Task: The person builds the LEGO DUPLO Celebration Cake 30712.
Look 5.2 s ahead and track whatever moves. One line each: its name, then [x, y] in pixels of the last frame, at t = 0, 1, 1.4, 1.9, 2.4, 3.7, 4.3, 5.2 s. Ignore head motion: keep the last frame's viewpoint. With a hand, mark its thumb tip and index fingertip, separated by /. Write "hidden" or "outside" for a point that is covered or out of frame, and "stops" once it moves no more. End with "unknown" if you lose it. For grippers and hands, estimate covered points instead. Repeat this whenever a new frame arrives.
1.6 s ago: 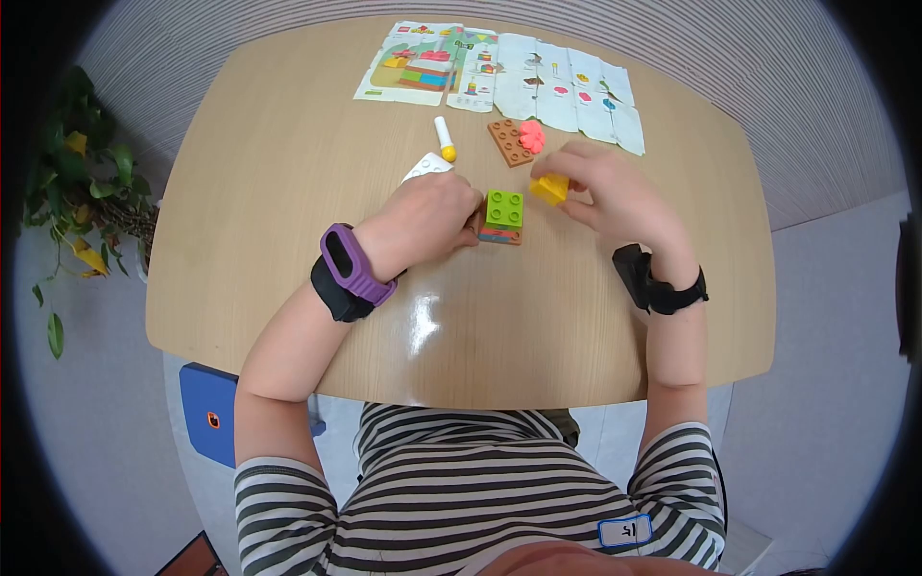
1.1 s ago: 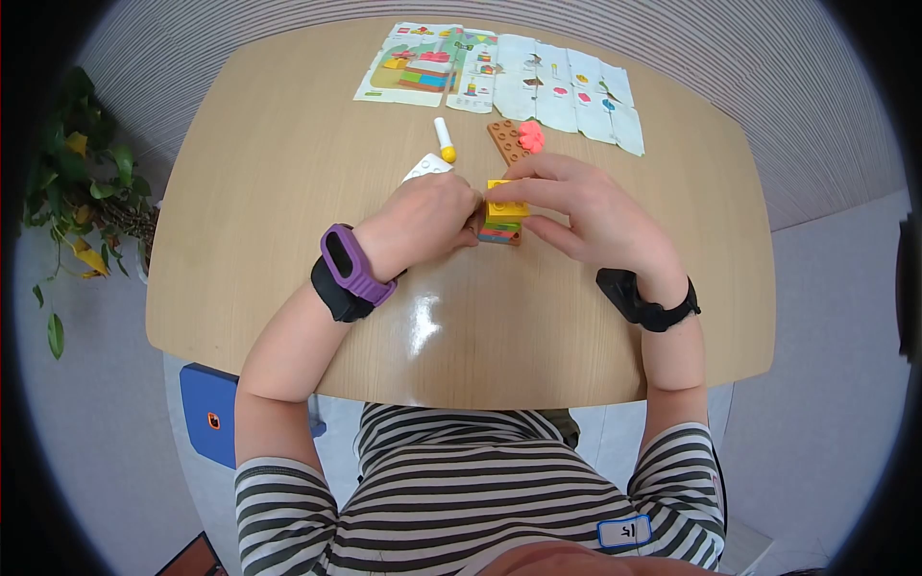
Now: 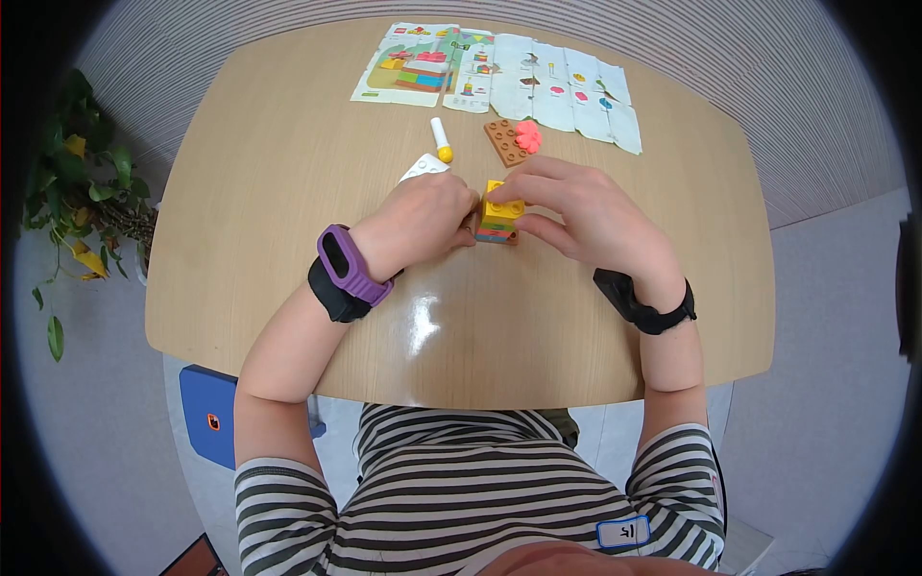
white toy candle with yellow flame: [441, 141] [441, 141] [441, 141] [441, 141] [443, 128] [532, 169] [523, 174] [527, 177]
right hand: [524, 223]/[503, 198] [532, 207]/[504, 169] [543, 175]/[520, 138] [478, 168]/[434, 154] [454, 171]/[430, 166] [537, 169]/[537, 144] [527, 182]/[520, 156] [514, 189]/[548, 171]

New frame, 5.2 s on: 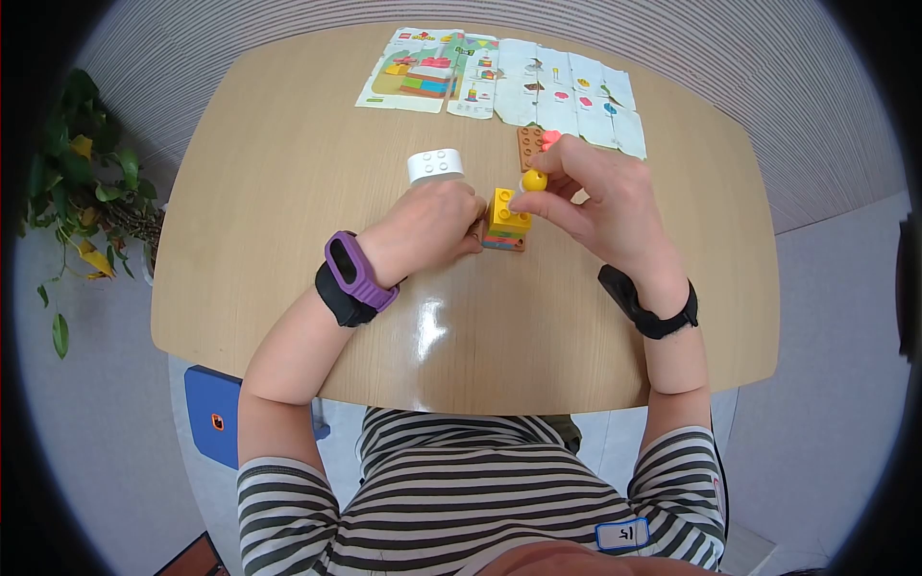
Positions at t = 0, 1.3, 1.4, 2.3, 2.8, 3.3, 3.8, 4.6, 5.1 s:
left hand: [471, 246]/[476, 215] [473, 246]/[473, 220] [473, 246]/[473, 220] [478, 247]/[463, 231] [475, 246]/[475, 218] stops
right hand: [516, 199]/[550, 181] [511, 243]/[528, 206] [512, 243]/[529, 206] [516, 239]/[510, 191] [516, 241]/[531, 205] [516, 241]/[529, 204] unknown

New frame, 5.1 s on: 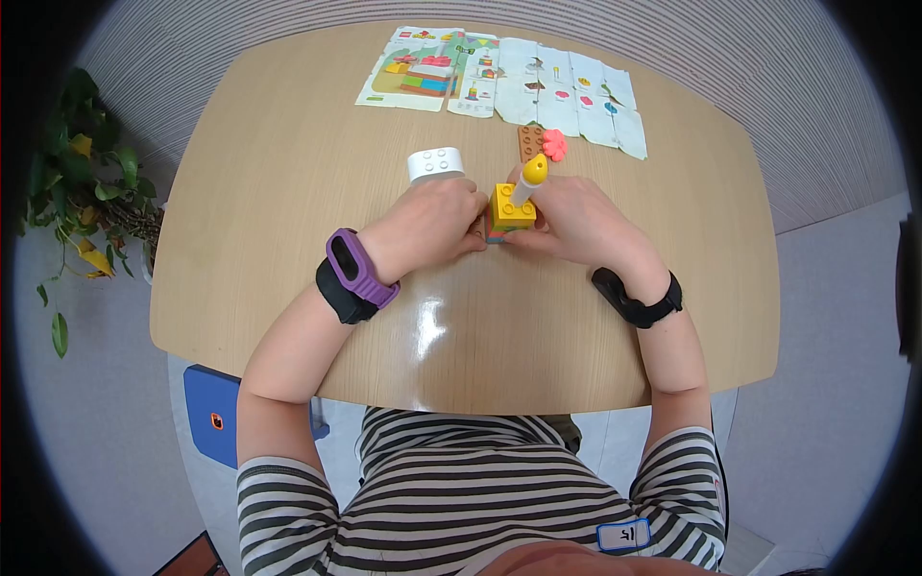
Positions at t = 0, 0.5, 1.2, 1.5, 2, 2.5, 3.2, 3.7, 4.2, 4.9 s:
yellow square brick: [511, 206] [511, 206] [511, 206] [511, 206] [511, 206] [514, 200] [509, 170] stops
white toy candle with yellow flame: [529, 180] [529, 180] [529, 180] [529, 180] [529, 180] [528, 175] [522, 138] stops
white rounded brick: [435, 163] [435, 163] [462, 173] [453, 187] [456, 280] [511, 282] [497, 252] [483, 255] [492, 261] [494, 263]
brown flat plate: [530, 143] [530, 143] [530, 143] [540, 151] [535, 184] [541, 186] [558, 185] [511, 253] [499, 248] [495, 245]
green, pink and blue brick stack on brown base: [498, 235] [498, 235] [498, 235] [498, 235] [498, 235] [509, 227] [507, 203] [514, 210] stops
left hand: [478, 244]/[466, 224] [477, 242]/[465, 225] [446, 188]/[473, 164] [429, 203]/[456, 182] [438, 282]/[462, 267] [494, 300]/[521, 269] [479, 271]/[504, 239] [475, 270]/[485, 235] [478, 272]/[484, 232] [469, 267]/[459, 239]
right hand: [512, 238]/[529, 204] [549, 215]/[548, 161] [562, 214]/[533, 176] [564, 205]/[537, 178] [570, 206]/[559, 197] [552, 217]/[536, 206] [570, 203]/[564, 196] [542, 263]/[529, 246] [527, 263]/[513, 238] [539, 264]/[526, 231]

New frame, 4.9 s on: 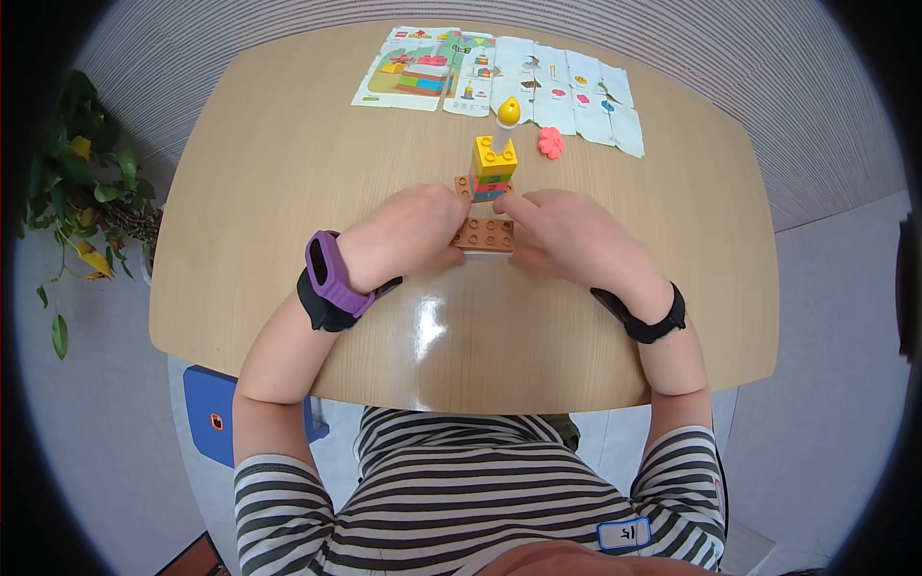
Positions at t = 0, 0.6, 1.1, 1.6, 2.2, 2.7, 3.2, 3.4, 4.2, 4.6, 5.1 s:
white rounded brick: [483, 252] hidden hidden hidden [503, 261] [511, 253] [520, 245] [553, 255] [506, 234] [490, 249] [490, 253]
brown flat plate: [484, 235] [487, 240] [487, 240] [490, 239] [500, 239] [516, 236] [512, 203] [513, 225] [501, 265] [487, 269] [489, 270]
left hand: [457, 256]/[446, 228] [463, 261]/[452, 237] [461, 261]/[449, 241] [462, 260]/[463, 228] [484, 259]/[480, 225] [512, 263]/[507, 222] [509, 225]/[499, 198] [501, 244]/[479, 215] [478, 265]/[475, 220] [457, 263]/[460, 232] [458, 270]/[456, 247]
right hand: [528, 251]/[514, 218] [513, 255]/[512, 235] [513, 252]/[509, 233] [519, 250]/[503, 227] [525, 258]/[508, 224] [528, 260]/[517, 212] [540, 254]/[523, 192] [576, 265]/[554, 220] [530, 249]/[524, 212] [512, 270]/[504, 234] [516, 270]/[517, 249]

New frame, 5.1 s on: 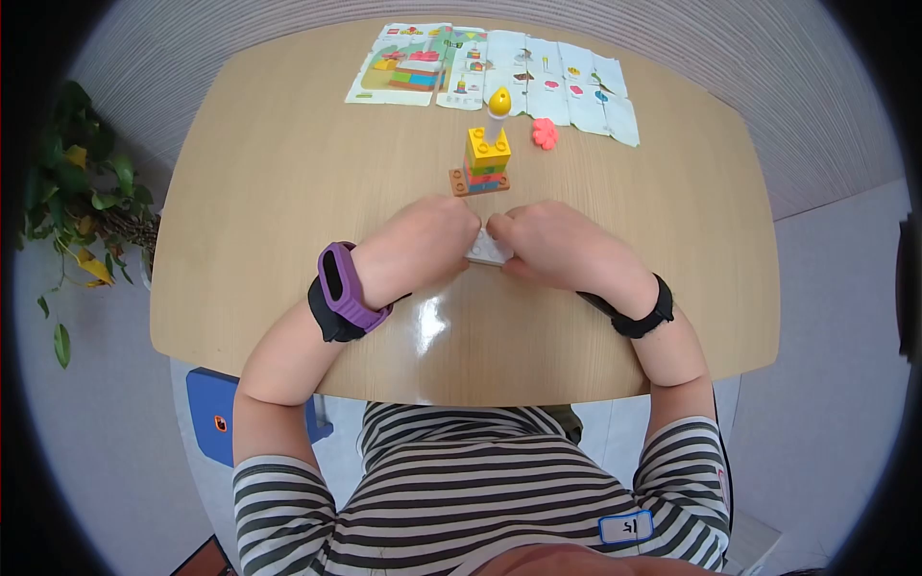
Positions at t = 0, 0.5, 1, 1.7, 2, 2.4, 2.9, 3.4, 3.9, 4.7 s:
white rounded brick: [487, 246] [503, 242] [503, 242] [505, 240] [499, 243] [492, 241] [491, 243] [553, 172] [544, 166] [553, 168]
brown flat plate: [486, 264] [502, 261] [503, 263] [505, 262] [502, 261] [497, 261] [491, 260] [552, 184] [544, 179] [553, 183]
pink flower piece: [543, 132] [543, 132] [553, 165] [525, 225] [507, 247] [502, 238] [507, 246] [568, 166] [554, 159] [563, 158]
left hand: [456, 264]/[452, 242] [476, 266]/[469, 230] [479, 258]/[471, 231] [478, 260]/[470, 231] [478, 261]/[470, 231] [477, 264]/[466, 235] [468, 260]/[449, 228] [464, 201]/[444, 167] [456, 203]/[449, 174] [423, 214]/[431, 161]
right hand: [513, 262]/[513, 242] [563, 143]/[544, 108] [552, 169]/[539, 154] [529, 243]/[508, 215] [517, 273]/[491, 226] [510, 264]/[502, 224] [513, 265]/[507, 235] [571, 183]/[555, 155] [564, 175]/[550, 153] [621, 347]/[605, 320]

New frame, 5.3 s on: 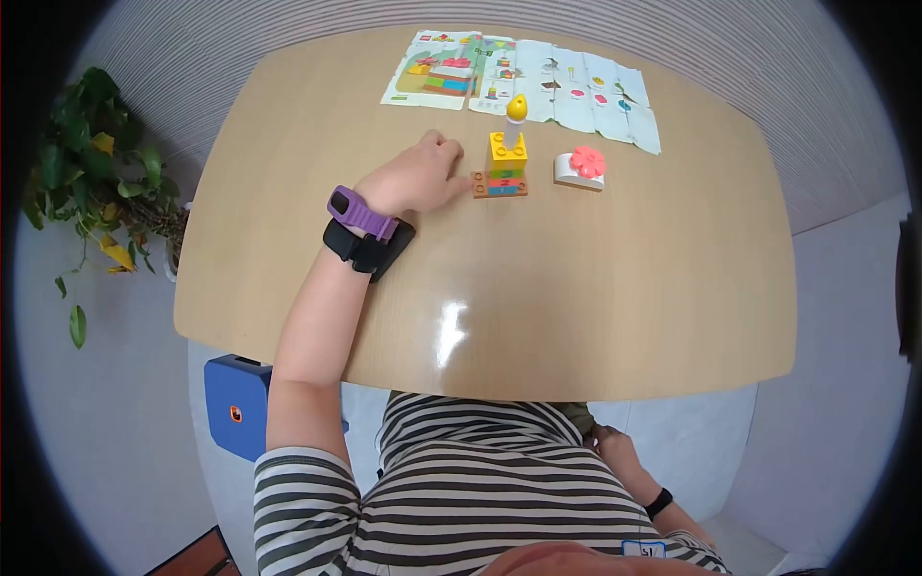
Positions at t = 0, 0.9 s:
right hand: [584, 447]/[592, 436] [646, 488]/[638, 459]

